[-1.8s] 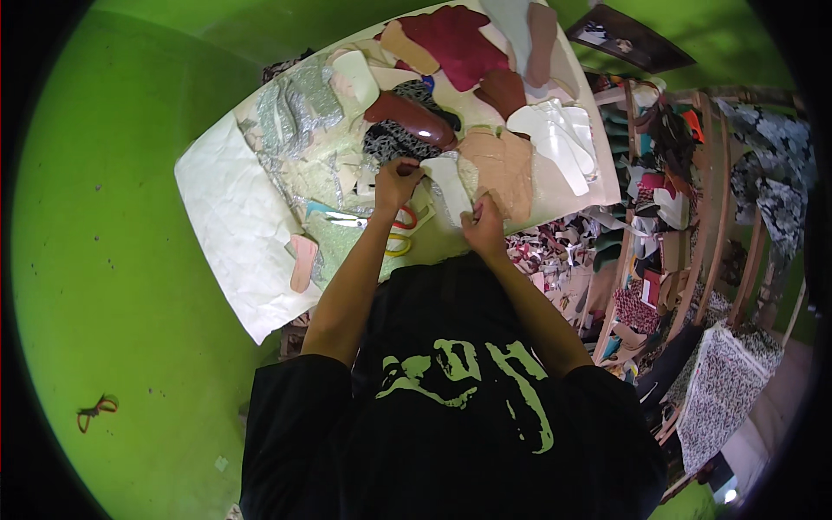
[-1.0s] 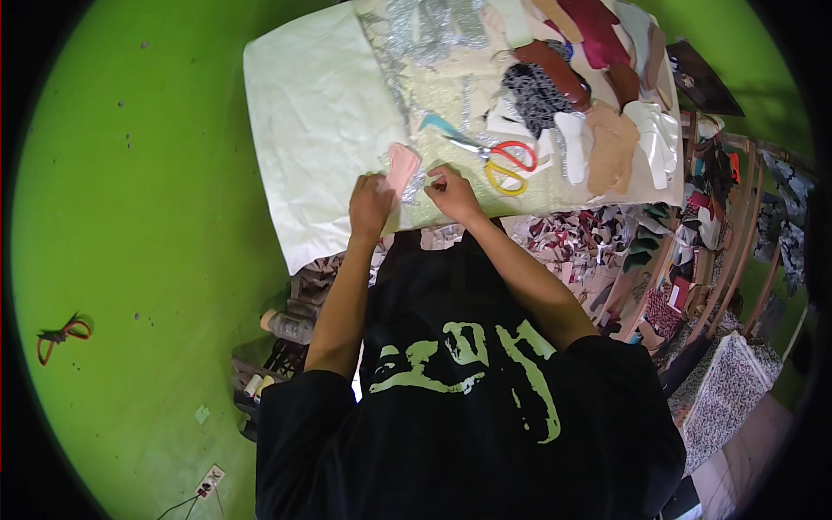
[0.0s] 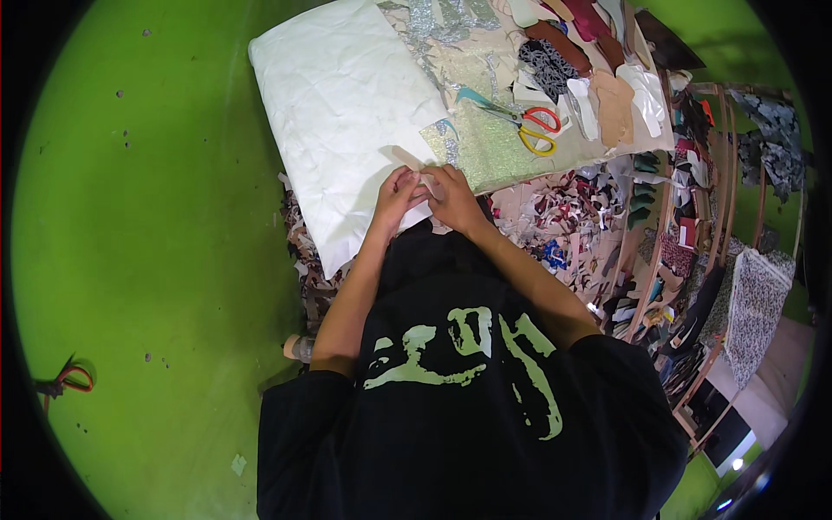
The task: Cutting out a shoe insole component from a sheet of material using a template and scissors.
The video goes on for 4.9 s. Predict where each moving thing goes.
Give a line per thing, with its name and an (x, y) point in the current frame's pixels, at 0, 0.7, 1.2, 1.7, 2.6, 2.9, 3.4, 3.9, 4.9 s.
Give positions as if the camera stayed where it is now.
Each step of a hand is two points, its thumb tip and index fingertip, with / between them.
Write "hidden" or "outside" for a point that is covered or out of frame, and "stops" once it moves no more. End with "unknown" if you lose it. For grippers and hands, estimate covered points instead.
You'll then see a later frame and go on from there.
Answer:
pink insole template: (411, 169) (430, 163) (419, 155) (428, 168) (432, 174) (433, 173) (433, 173) (432, 173) (426, 162)
left hand: (414, 174)/(415, 170) (418, 177)/(422, 155) (416, 170)/(412, 170) (419, 183)/(404, 142) (420, 186)/(410, 142) (420, 185)/(410, 140) (429, 190)/(411, 142) (427, 190)/(414, 140) (429, 192)/(420, 155)
right hand: (434, 193)/(426, 171) (438, 173)/(436, 159) (445, 178)/(447, 163) (452, 192)/(451, 181) (455, 196)/(460, 189) (458, 193)/(460, 189) (455, 196)/(462, 199) (457, 196)/(460, 198) (445, 189)/(446, 166)

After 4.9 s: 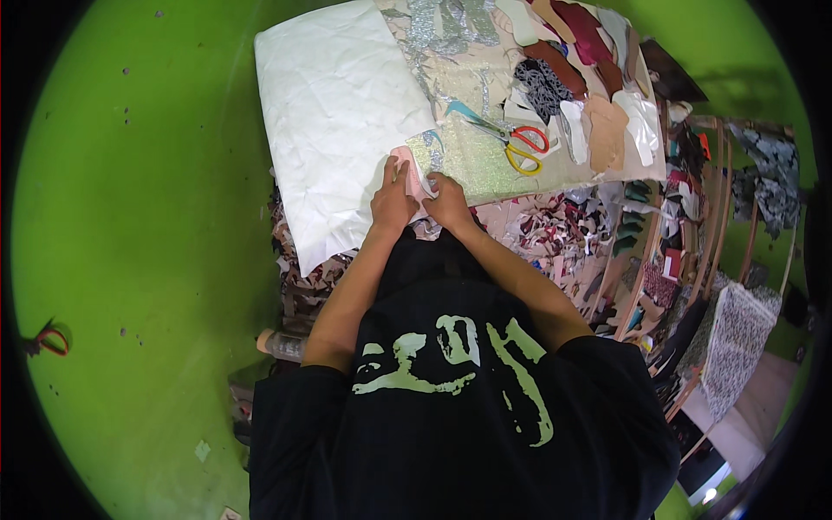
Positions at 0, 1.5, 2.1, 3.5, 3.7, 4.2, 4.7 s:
scissors with red and yellow handles: (508, 140) (495, 149) (451, 131) (429, 126) stops
right hand: (426, 200)/(429, 177) (499, 163)/(493, 139) (451, 145)/(458, 139) (430, 139)/(445, 133) stops

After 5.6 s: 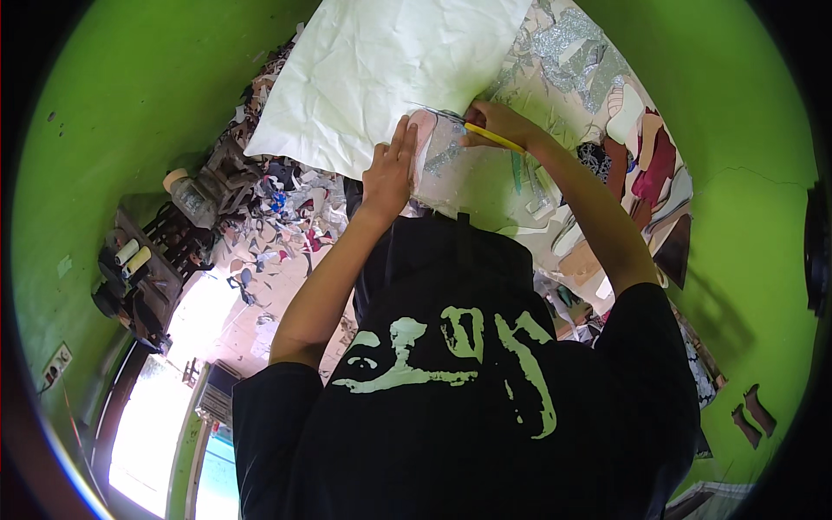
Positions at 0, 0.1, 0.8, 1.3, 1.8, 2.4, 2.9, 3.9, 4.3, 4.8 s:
scissors with red and yellow handles: (468, 126) (464, 124) (466, 121) (499, 175) (434, 221) (381, 244) (379, 234) (373, 229) (377, 221) (379, 207)
left hand: (404, 175)/(414, 127) (404, 174)/(415, 126) (406, 179)/(415, 127) (407, 172)/(408, 126) (367, 175)/(367, 177) (370, 181)/(370, 184) (369, 179)/(370, 182) (367, 168)/(362, 171) (378, 166)/(371, 166) (380, 167)/(375, 170)
right hand: (459, 146)/(470, 125) (453, 142)/(466, 121) (457, 142)/(470, 124) (485, 197)/(493, 178) (419, 230)/(426, 222) (378, 238)/(370, 253) (370, 227)/(366, 240) (359, 221)/(362, 239) (368, 212)/(365, 235) (372, 196)/(365, 217)

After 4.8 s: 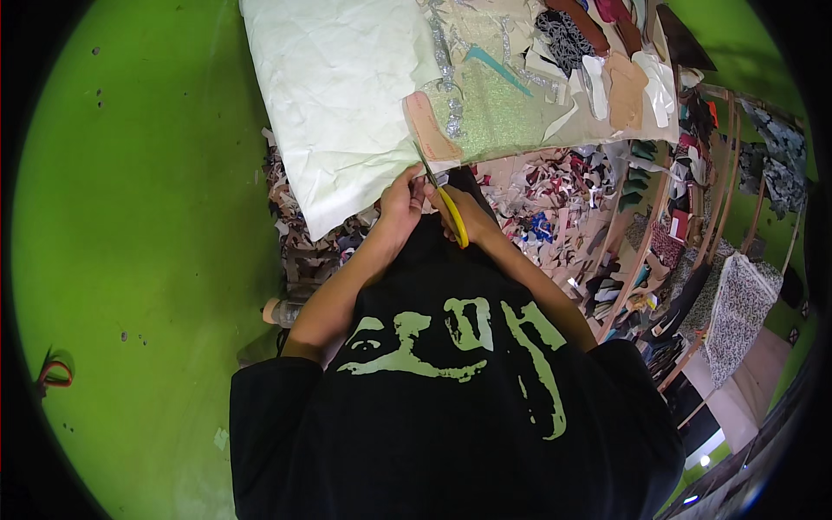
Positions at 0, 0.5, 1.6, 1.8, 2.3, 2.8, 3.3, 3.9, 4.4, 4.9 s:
scissors with red and yellow handles: (441, 192) (445, 191) (431, 188) (430, 191) (421, 179) (414, 174) (414, 166) (415, 169) (412, 156) (431, 159)
large white material sheet: (341, 100) (340, 102) (342, 102) (341, 104) (344, 105) (342, 107) (341, 106) (342, 105) (340, 90) (339, 75)
right hand: (428, 188)/(437, 210) (423, 175)/(431, 198) (416, 159)/(421, 185) (419, 159)/(422, 190) (413, 144)/(414, 182) (410, 134)/(413, 171) (412, 122)/(413, 163) (411, 126)/(417, 165) (408, 115)/(414, 154) (422, 125)/(430, 156)

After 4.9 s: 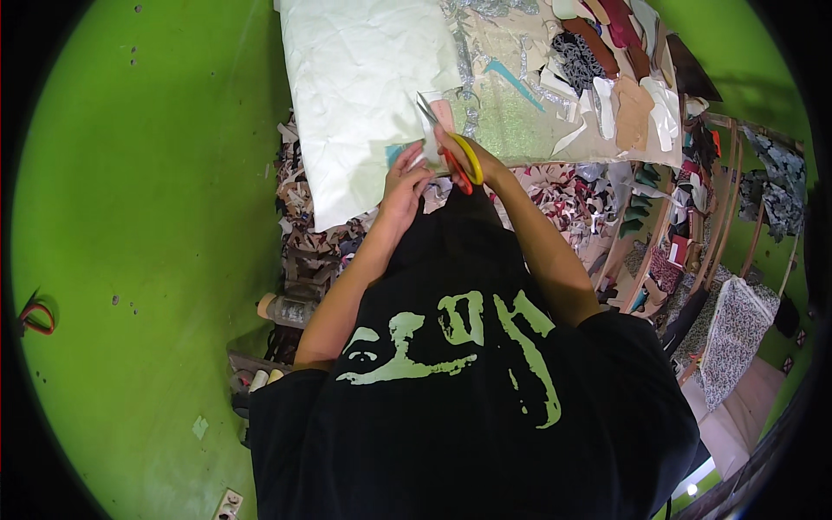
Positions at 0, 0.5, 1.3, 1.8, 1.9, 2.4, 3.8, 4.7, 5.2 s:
pink insole template: (443, 120) (443, 120) (518, 94) (572, 68) (552, 71) (544, 72) (521, 26) (532, 17) (532, 18)
scissors with red and yellow handles: (451, 144) (533, 113) (625, 101) stops
small white rectangular piece of material: (429, 134) (427, 125) (500, 111) (524, 75) (527, 78) (517, 79) (505, 34) (515, 26) (514, 24)
left hand: (425, 166)/(421, 148) (444, 149)/(417, 123) (497, 112)/(479, 90) (504, 63)/(493, 43) (502, 64)/(490, 43) (496, 66)/(489, 43) (467, 9)/(461, 7) (491, 5)/outside (481, 2)/outside
right hand: (439, 126)/(442, 160) (503, 127)/(531, 114) (503, 112)/(497, 105) (550, 79)/(549, 65) (546, 78)/(548, 65) (536, 83)/(539, 72) (526, 73)/(529, 65) (532, 63)/(535, 50) (535, 60)/(539, 43)

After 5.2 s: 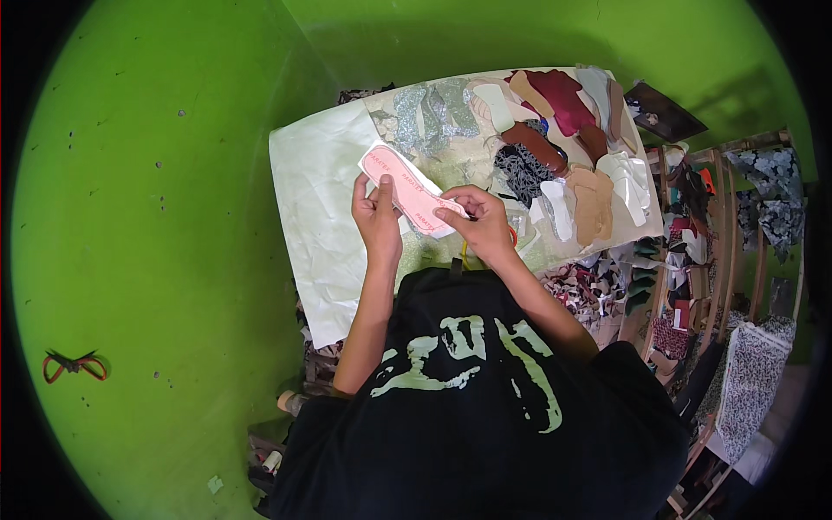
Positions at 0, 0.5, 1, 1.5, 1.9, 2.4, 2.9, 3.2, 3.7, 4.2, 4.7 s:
pink insole template: (410, 191) (414, 190) (416, 190) (414, 192) (422, 195) (438, 211) (403, 196) (390, 192) (384, 188) (374, 188) (376, 200)
scissors with red and yellow handles: (497, 242) (497, 242) (497, 242) (497, 242) (497, 242) (497, 242) (474, 231) (473, 230) (501, 235) (501, 235) hidden
small white rectangular piece of material: (411, 190) (415, 189) (416, 191) (415, 192) (424, 192) (437, 213) (402, 200) (389, 197) (385, 193) (375, 194) (373, 206)
left hand: (383, 177)/(377, 167) (383, 181)/(365, 174) (385, 178)/(368, 172) (388, 178)/(369, 172) (392, 189)/(376, 178) (437, 227)/(442, 215) (419, 206)/(389, 174) (411, 198)/(368, 175) (404, 193)/(338, 194) (399, 192)/(330, 192) (392, 197)/(326, 182)
right hand: (438, 214)/(442, 195) (448, 200)/(458, 180) (449, 196)/(455, 181) (451, 202)/(450, 183) (460, 186)/(460, 175) (436, 174)/(438, 160) (477, 231)/(476, 213) (495, 237)/(491, 218) (428, 228)/(438, 190) (437, 226)/(447, 184) (425, 228)/(424, 208)

